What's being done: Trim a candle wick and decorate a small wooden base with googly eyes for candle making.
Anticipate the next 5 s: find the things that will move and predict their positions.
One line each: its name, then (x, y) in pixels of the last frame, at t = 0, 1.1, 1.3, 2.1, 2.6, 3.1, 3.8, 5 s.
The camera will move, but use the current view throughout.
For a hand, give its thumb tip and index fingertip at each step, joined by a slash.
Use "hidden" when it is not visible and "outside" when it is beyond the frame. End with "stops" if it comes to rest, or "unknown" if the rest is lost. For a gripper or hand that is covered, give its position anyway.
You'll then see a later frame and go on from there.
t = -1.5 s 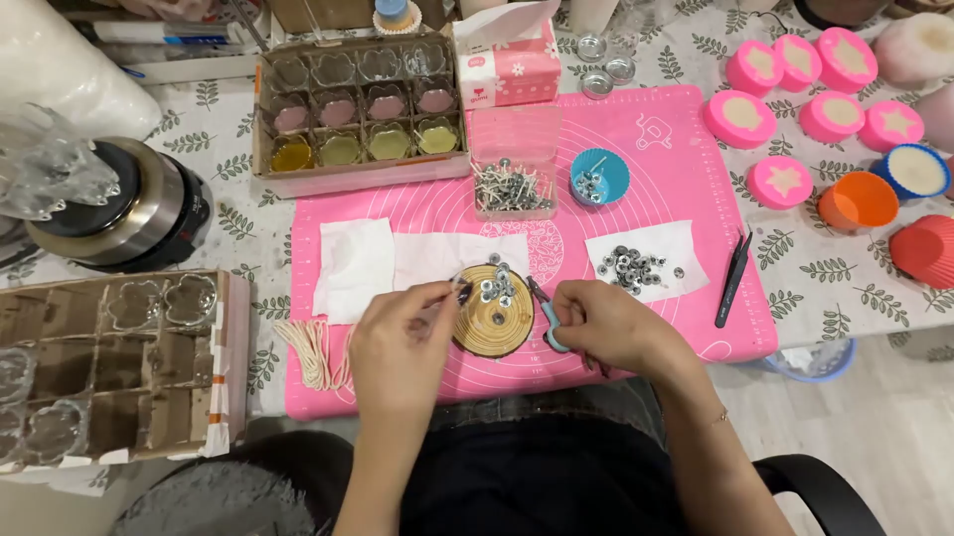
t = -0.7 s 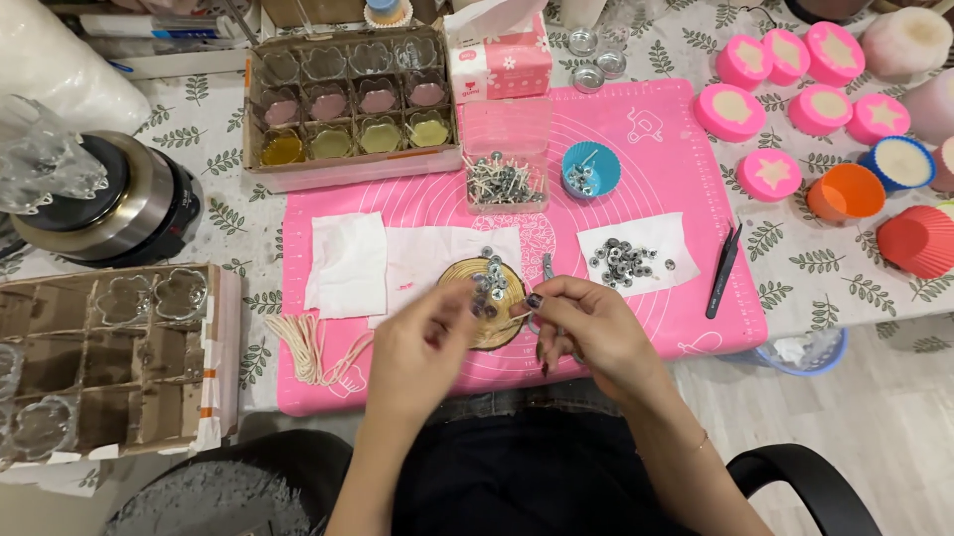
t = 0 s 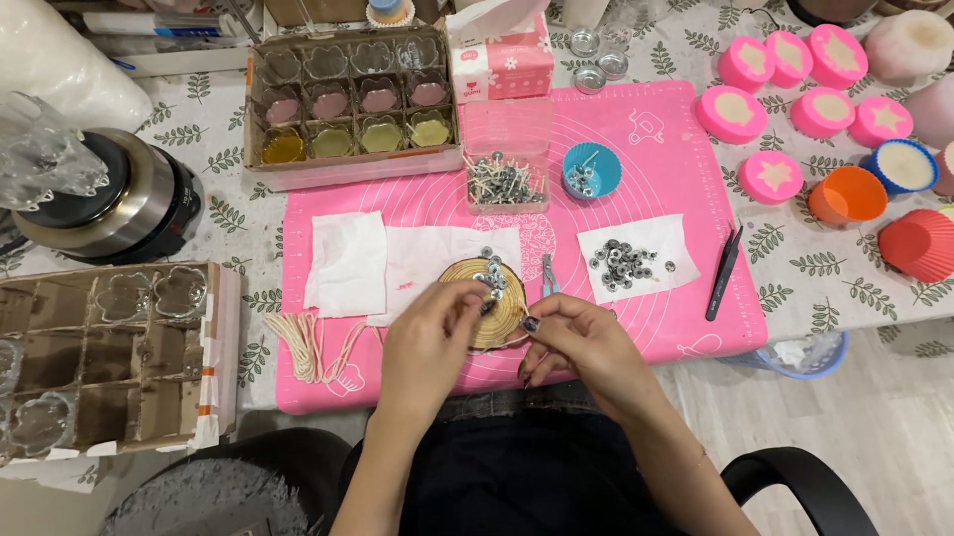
length of white candle wick: (513, 341) (477, 282) (480, 282) (498, 356) (490, 303) hidden hidden (516, 302)
small round metal wick tab: (487, 304) (465, 274) (470, 275) (488, 277) (487, 277) (612, 260) hidden hidden
left hand: (484, 309)/(484, 292) (450, 280)/(466, 267) (456, 283)/(468, 269) (477, 295)/(479, 270) (476, 289)/(476, 272) (602, 258)/(605, 249) (603, 250)/(606, 248) (475, 311)/(461, 257)
right hand: (540, 327)/(530, 322) (486, 303)/(490, 311) (488, 302)/(493, 309) (496, 292)/(480, 294) (493, 297)/(484, 294) (527, 321)/(527, 311) (518, 318)/(510, 328) (527, 315)/(518, 301)

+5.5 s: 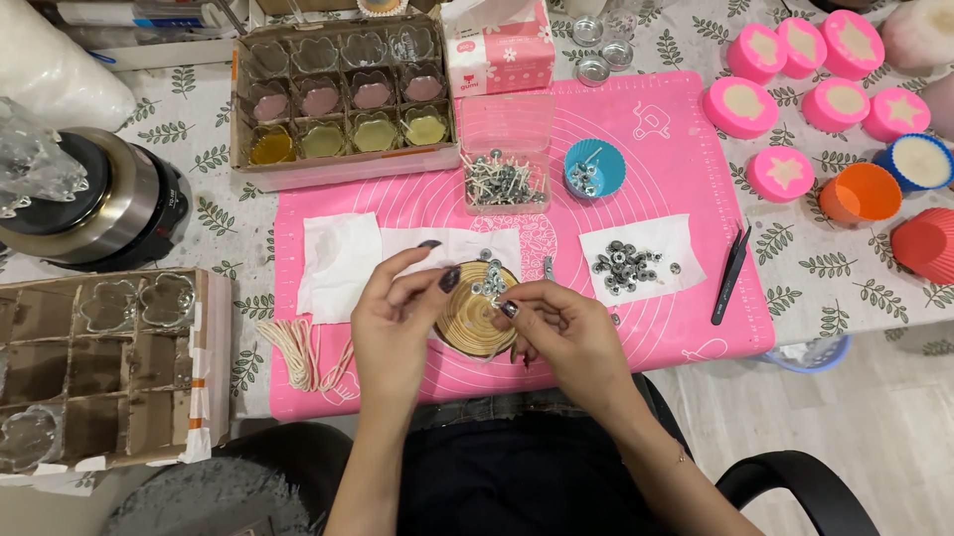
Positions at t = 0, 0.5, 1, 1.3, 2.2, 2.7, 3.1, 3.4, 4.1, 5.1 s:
black tweezers: (730, 277) (730, 277) (730, 277) (730, 277) (730, 277) (730, 277) (745, 262) (589, 279) (483, 298) (509, 306)
length of white candle wick: (496, 308) (455, 355) (458, 353) (463, 352) (475, 358) (479, 333) stops
small round metal wick tab: (452, 277) (438, 277) (442, 274) (449, 275) (453, 277) (424, 261) (440, 267) (441, 270) (435, 265) (463, 266)
left hand: (451, 287)/(435, 252) (423, 288)/(444, 263) (430, 286)/(446, 256) (434, 288)/(441, 260) (437, 290)/(454, 266) (408, 280)/(413, 251) (425, 278)/(440, 264) (429, 283)/(447, 266) (427, 282)/(444, 263) (454, 276)/(464, 260)
right hand: (517, 310)/(504, 301) (472, 290)/(479, 278) (461, 292)/(473, 282) (467, 289)/(472, 278) (469, 293)/(470, 279) (638, 262)/(667, 249) (736, 283)/(751, 288) (595, 310)/(594, 268) (510, 318)/(504, 291) (509, 319)/(508, 287)

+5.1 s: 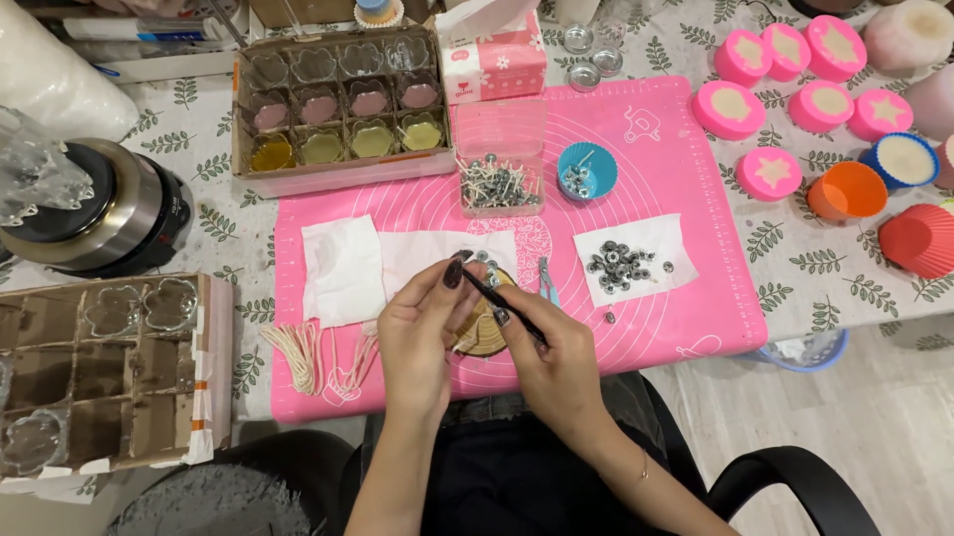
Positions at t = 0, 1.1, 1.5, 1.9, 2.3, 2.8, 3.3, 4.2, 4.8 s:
black tweezers: (504, 304) (520, 318) (539, 314) (535, 277) (518, 266) stops
length of white candle wick: (475, 331) (475, 331) (475, 331) (475, 331) (451, 342) (441, 332) (445, 337) (442, 356) (437, 355)
small round metal wick tab: (459, 268) (473, 284) (463, 279) (420, 283) (420, 284) (435, 282) (453, 285) (462, 307) (465, 301)
left hand: (450, 278)/(459, 262) (457, 290)/(467, 270) (452, 292)/(459, 267) (416, 296)/(428, 269) (413, 295)/(427, 273) (428, 292)/(439, 269) (443, 299)/(454, 273) (452, 312)/(458, 291) (456, 311)/(463, 288)
right hand: (505, 319)/(503, 288) (520, 327)/(513, 299) (551, 337)/(525, 334) (555, 300)/(552, 263) (522, 323)/(526, 315) (496, 332)/(484, 298) (499, 307)/(485, 293) (481, 311)/(477, 305) (480, 305)/(471, 304)

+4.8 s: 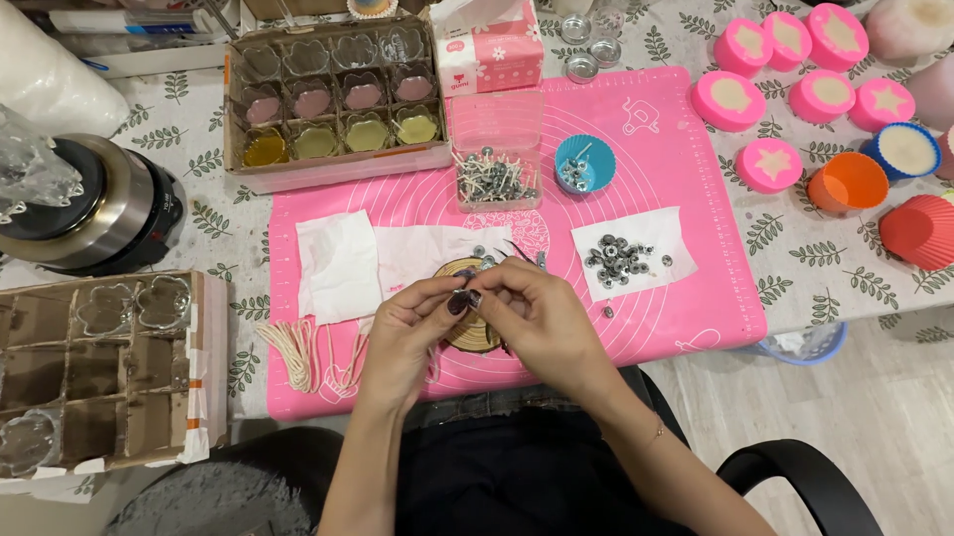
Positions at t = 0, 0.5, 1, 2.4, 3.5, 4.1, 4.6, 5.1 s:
length of white candle wick: (437, 350) (477, 298) (463, 289) (482, 299) (478, 294) (477, 304) (480, 322) (459, 370)
left hand: (456, 305)/(463, 282) (468, 308)/(470, 282) (439, 299)/(440, 272) (458, 311)/(464, 315) (456, 306)/(455, 291) (455, 312)/(455, 310) (471, 316)/(478, 327) (447, 309)/(438, 271)
right hand: (481, 299)/(472, 298) (494, 301)/(485, 289) (492, 294)/(473, 295) (504, 304)/(499, 288) (497, 287)/(486, 282) (499, 298)/(490, 290) (492, 320)/(478, 305) (536, 315)/(526, 310)

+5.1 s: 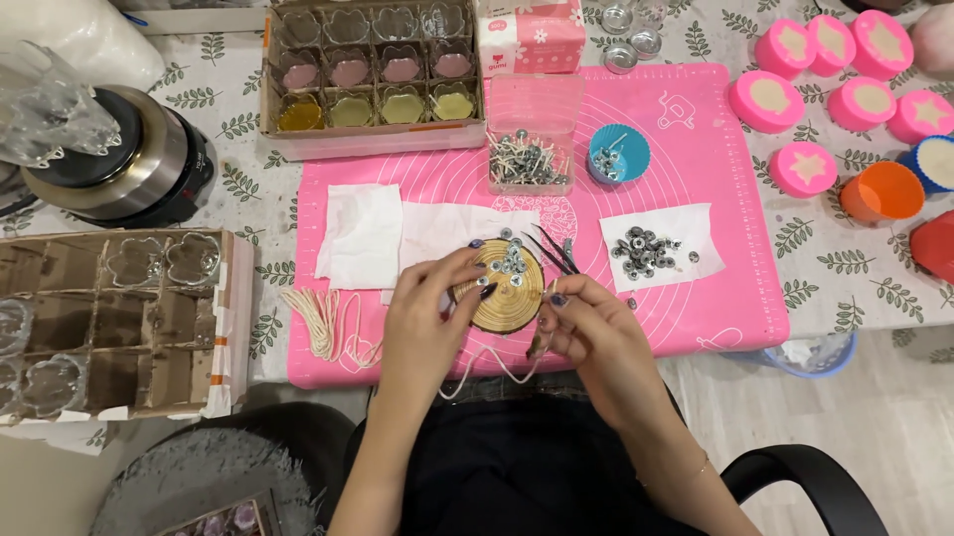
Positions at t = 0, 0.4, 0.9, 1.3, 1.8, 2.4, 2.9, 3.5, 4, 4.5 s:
light blue scissors: (568, 256) (568, 256) (568, 256) (568, 256) (568, 256) (568, 256) (580, 285) (587, 286) (523, 350) (516, 333)
black tweezers: (558, 256) (558, 256) (558, 256) (558, 256) (558, 256) (580, 276) (580, 237) stops
length of white candle wick: (486, 351) (490, 336) (482, 333) (469, 332) (477, 303) (471, 299) (480, 292) (486, 288) (481, 297) (480, 312)
small round metal wick tab: (483, 281) (456, 267) (471, 272) (481, 274) (486, 273) (428, 265) (431, 256) (440, 257) (439, 256) (453, 259)
left hand: (475, 290)/(468, 251) (455, 274)/(439, 241) (453, 281)/(469, 259) (463, 278)/(464, 249) (469, 280)/(459, 249) (442, 282)/(421, 261) (446, 282)/(421, 255) (457, 282)/(436, 259) (458, 279)/(433, 257) (469, 282)/(446, 259)
right hand: (565, 301)/(555, 296) (534, 301)/(524, 288) (501, 287)/(500, 271) (501, 287)/(503, 275) (503, 290)/(509, 254) (590, 304)/(604, 279) (574, 281)/(598, 254) (586, 309)/(594, 280) (529, 341)/(497, 349) (517, 331)/(486, 340)

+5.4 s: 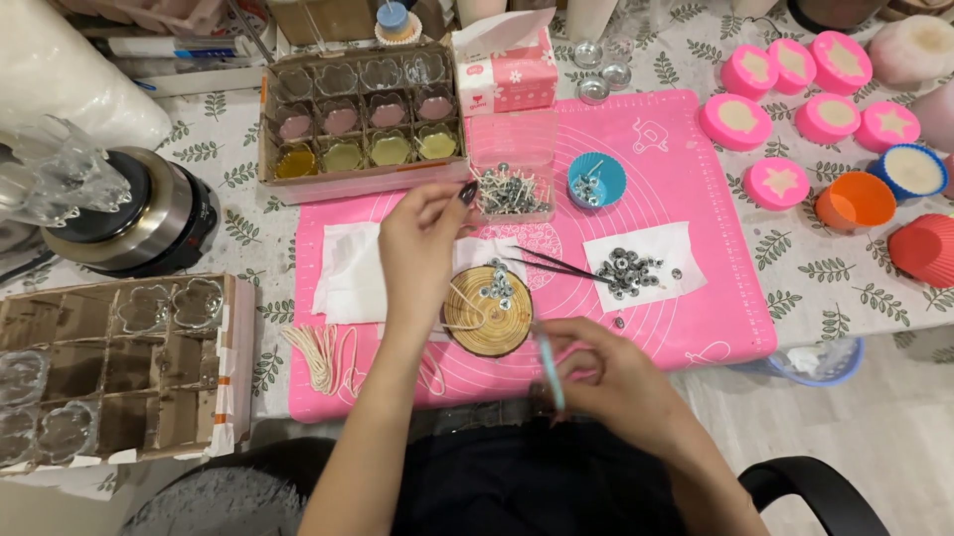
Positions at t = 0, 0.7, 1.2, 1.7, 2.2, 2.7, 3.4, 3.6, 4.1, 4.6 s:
light blue scissors: (547, 362) (538, 324) (545, 329) stops
black tweezers: (560, 266) (560, 266) (560, 266) (560, 266) (525, 261) (540, 267) (540, 271) (546, 275) (492, 301) (494, 330)
length of white candle wick: (470, 314) (470, 314) (473, 341) (458, 355) (468, 316) stops
small round metal wick tab: hidden hidden hidden (479, 290) (410, 277) (421, 276) (439, 279) (445, 278) (457, 282) (456, 285)
left hand: (456, 199)/(460, 187) (418, 259)/(423, 252) (456, 290)/(445, 251) (472, 296)/(469, 265) (398, 296)/(409, 282) (410, 292)/(418, 287) (427, 294)/(433, 289) (431, 292)/(437, 289) (443, 296)/(456, 295) (443, 295)/(442, 267)
right hand: (541, 399)/(523, 338) (534, 333)/(541, 330) (514, 325)/(506, 310) (530, 349)/(513, 341) (519, 295)/(522, 284) (548, 286)/(553, 262) (557, 272)/(553, 261) (539, 293)/(536, 265) (498, 316)/(495, 292) (489, 331)/(472, 345)

